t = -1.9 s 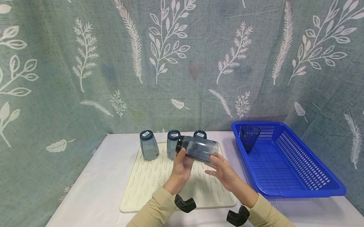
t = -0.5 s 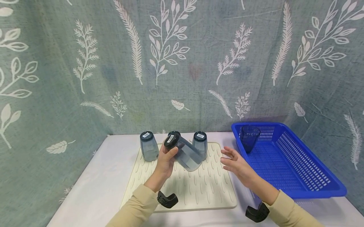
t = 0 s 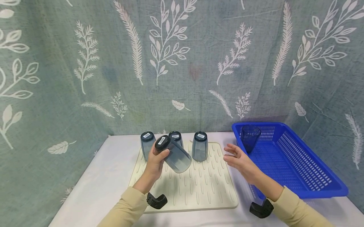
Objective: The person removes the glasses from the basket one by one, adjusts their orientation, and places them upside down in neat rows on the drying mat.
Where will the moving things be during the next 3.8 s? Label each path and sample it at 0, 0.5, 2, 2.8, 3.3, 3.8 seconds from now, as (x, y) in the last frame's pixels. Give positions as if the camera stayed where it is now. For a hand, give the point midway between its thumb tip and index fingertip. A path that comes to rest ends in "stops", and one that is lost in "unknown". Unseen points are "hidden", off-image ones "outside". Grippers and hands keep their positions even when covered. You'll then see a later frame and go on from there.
smoky blue drinking glass: (173, 154) (168, 155) (149, 163) (142, 168) stops
left hand: (161, 143) (156, 145) (141, 152) (135, 154) (136, 156) (134, 157)

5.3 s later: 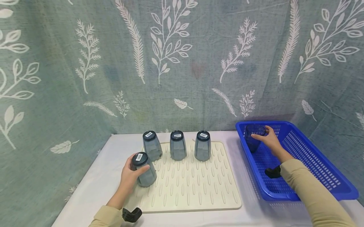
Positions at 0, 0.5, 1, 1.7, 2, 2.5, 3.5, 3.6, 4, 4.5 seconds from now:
smoky blue drinking glass: (254, 138) (254, 138) (254, 138) (256, 139) (259, 138) (261, 135) (260, 132) (260, 132) (259, 130) (253, 130)
right hand: (252, 129) (250, 131) (250, 131) (253, 131) (255, 130) (258, 126) (259, 122) (259, 122) (260, 120) (254, 121)

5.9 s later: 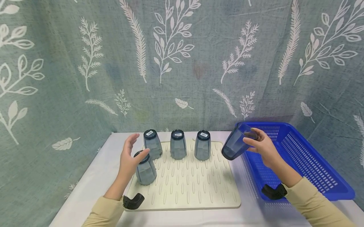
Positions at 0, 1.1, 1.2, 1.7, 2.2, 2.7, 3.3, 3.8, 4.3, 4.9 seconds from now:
smoky blue drinking glass: (238, 141) (229, 147) (228, 148) (225, 150) (220, 151) (216, 152) (210, 154) (206, 156) (203, 155) (200, 154)
left hand: (136, 141) (174, 142) (176, 143) (181, 148) (184, 151) (186, 154) (187, 157) stops
right hand: (241, 133) (233, 137) (232, 138) (229, 141) (225, 142) (221, 144) (214, 148) (210, 148) stops

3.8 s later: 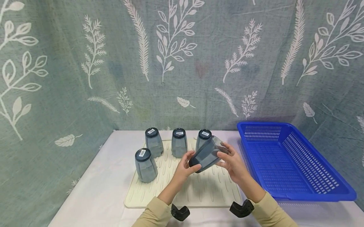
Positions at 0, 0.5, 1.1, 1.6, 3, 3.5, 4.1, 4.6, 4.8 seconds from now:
smoky blue drinking glass: (207, 154) (205, 154) (202, 153) (199, 152) (195, 150) (195, 151) (191, 157) (187, 159) (184, 159)
left hand: (190, 156) (191, 156) (189, 155) (186, 153) (177, 146) (176, 143) (180, 146) stops
right hand: (211, 147) (210, 147) (209, 147) (207, 147) (203, 153) (201, 158) (208, 155) (214, 152) (217, 149)

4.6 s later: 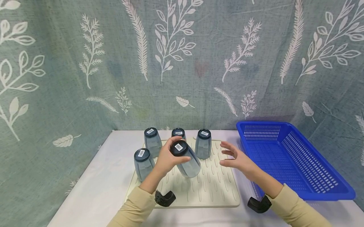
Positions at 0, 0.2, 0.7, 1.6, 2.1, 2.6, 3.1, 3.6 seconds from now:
smoky blue drinking glass: (186, 159) (184, 159) (179, 162) (178, 163) (179, 164) stops
left hand: (179, 147) (178, 148) (176, 150) (176, 151) (177, 152) stops
right hand: (213, 151) (216, 149) (225, 141) (237, 134) (248, 131) (257, 131) (260, 132) (261, 133)

